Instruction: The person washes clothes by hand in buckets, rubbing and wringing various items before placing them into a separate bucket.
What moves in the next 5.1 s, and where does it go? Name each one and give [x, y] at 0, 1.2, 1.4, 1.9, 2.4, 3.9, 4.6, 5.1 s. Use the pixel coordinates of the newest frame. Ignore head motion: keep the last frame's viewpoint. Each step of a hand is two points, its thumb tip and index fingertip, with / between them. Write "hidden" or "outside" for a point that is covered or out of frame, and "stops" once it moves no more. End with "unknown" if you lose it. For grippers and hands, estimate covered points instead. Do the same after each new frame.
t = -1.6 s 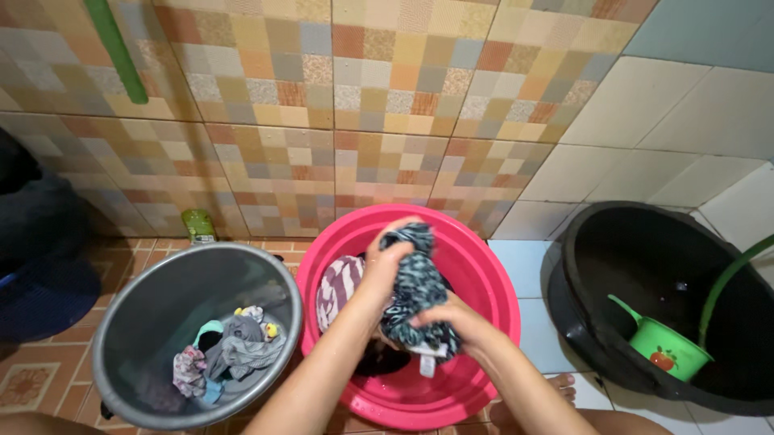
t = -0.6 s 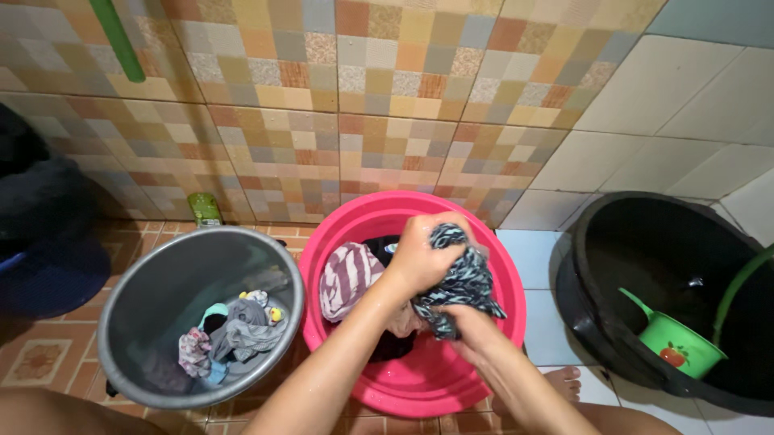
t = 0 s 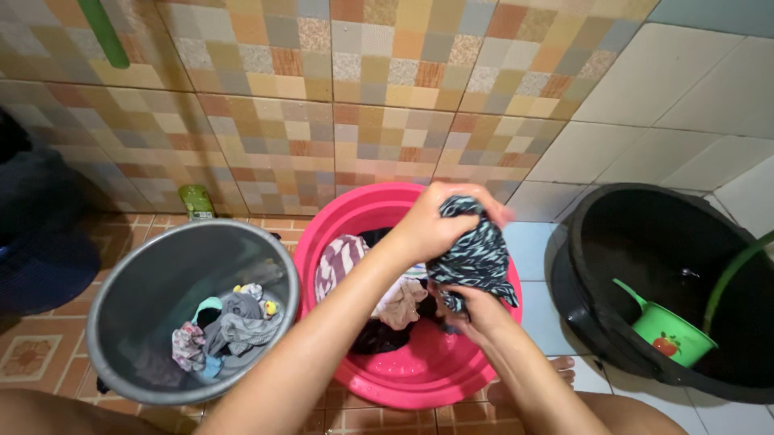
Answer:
dark teal patterned garment: [472, 256] [438, 238] [428, 228] [437, 254] [443, 274] [209, 327] stops
pale lavender underwear: [402, 302] [402, 302] [402, 302] [402, 302] [402, 302] [397, 264] [388, 277] [433, 298]
left hand: [472, 221]/[498, 211] [427, 209]/[443, 216] [428, 232]/[428, 218] [444, 233]/[451, 206] [446, 201]/[461, 213] [303, 263]/[292, 216] [428, 239]/[409, 218] [382, 293]/[386, 275]
right hand: [447, 286]/[436, 281] [425, 261]/[467, 213] [426, 251]/[433, 244] [456, 257]/[426, 270] [465, 274]/[437, 274] [422, 241]/[419, 246] [409, 266]/[408, 236] [453, 231]/[446, 222]

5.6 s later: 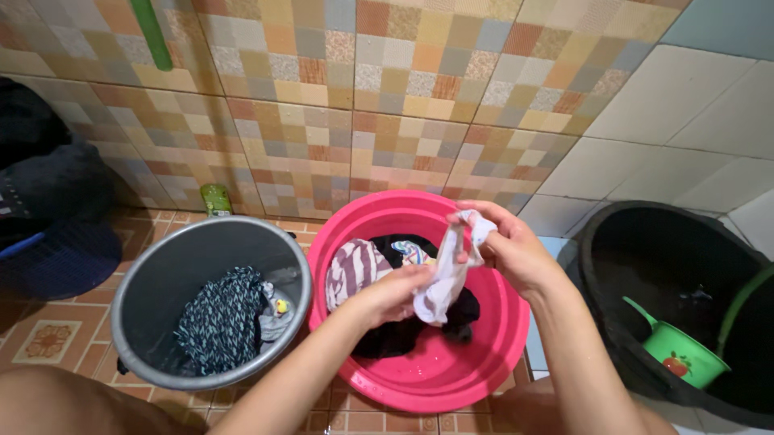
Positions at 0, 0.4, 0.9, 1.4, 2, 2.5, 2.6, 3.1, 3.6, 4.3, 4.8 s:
pale lavender underwear: [450, 268] [425, 282] [412, 291] [397, 288] [387, 315] [420, 287] [401, 294] [401, 300] [432, 293] [407, 286] [417, 300]
left hand: [433, 270]/[439, 275] [384, 277]/[377, 255] [414, 254]/[405, 235] [392, 282]/[393, 290] [417, 310]/[415, 319] [402, 282]/[427, 284] [409, 284]/[426, 279] [399, 331]/[393, 324] [422, 314]/[442, 267] [424, 313]/[421, 300] [400, 330]/[404, 313]
right hand: [474, 223]/[459, 209] [472, 228]/[451, 218] [418, 274]/[415, 261] [527, 193]/[454, 218] [414, 316]/[402, 264] [428, 266]/[423, 260] [422, 281]/[407, 271] [405, 314]/[404, 293] [426, 298]/[443, 309] [439, 321]/[420, 274] [410, 323]/[420, 317]

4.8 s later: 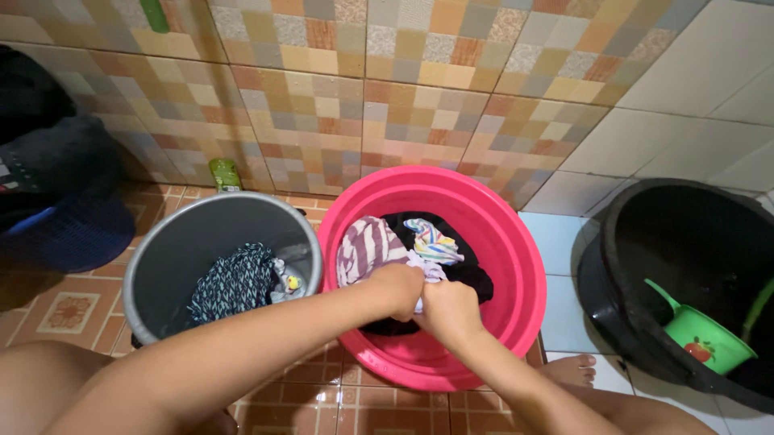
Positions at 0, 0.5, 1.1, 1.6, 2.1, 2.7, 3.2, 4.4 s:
pale lavender underwear: [423, 280] [434, 284] [453, 273] [468, 262] [467, 260] [249, 264] [216, 291] [216, 291]
pale lavender underwear: hidden [407, 281] [407, 281] [407, 281] [407, 281] [407, 281] [408, 243] [412, 282]
left hand: [406, 309]/[410, 292] [447, 275]/[463, 263] [462, 265]/[477, 254] [477, 256]/[492, 242] [481, 249]/[501, 234] [250, 299]/[251, 253] [341, 299]/[341, 222] [411, 276]/[424, 295]
right hand: [416, 303]/[426, 297] [421, 290]/[427, 291] [433, 282]/[446, 291] [451, 274]/[466, 279] [456, 266]/[467, 277] [427, 299]/[434, 266] [420, 237]/[411, 233] [422, 261]/[424, 249]

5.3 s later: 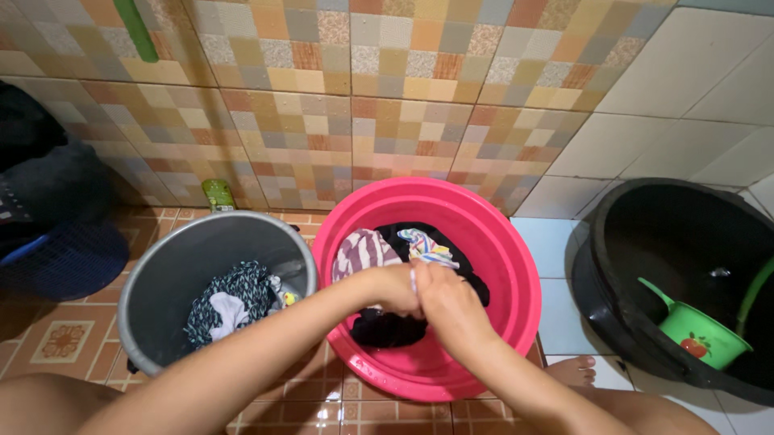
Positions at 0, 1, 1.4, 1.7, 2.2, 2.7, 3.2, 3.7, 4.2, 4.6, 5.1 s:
pale lavender underwear: [414, 284] [466, 281] [439, 251] [438, 264] [432, 277] [412, 302] [214, 316] [199, 338] stops
multicolor striped white cloth: [427, 249] [427, 249] [427, 249] [427, 249] [427, 249] [427, 249] [427, 249] [418, 233] [423, 290] [448, 280] [397, 287]
left hand: [422, 317]/[417, 308] [461, 269]/[460, 260] [428, 260]/[426, 251] [429, 269]/[424, 263] [432, 271]/[434, 264] [410, 300]/[412, 291] [246, 311]/[247, 265] [345, 273]/[342, 193] [428, 295]/[436, 290] [424, 312]/[448, 315] [410, 266]/[411, 274]
right hand: [430, 294]/[418, 261] [434, 291]/[459, 300] [441, 276]/[454, 241] [436, 268]/[442, 249] [418, 299]/[438, 298] [414, 324]/[424, 319] [430, 279]/[438, 245] [435, 243]/[432, 232] [463, 224]/[455, 227] [487, 209]/[478, 204] [454, 299]/[430, 258]

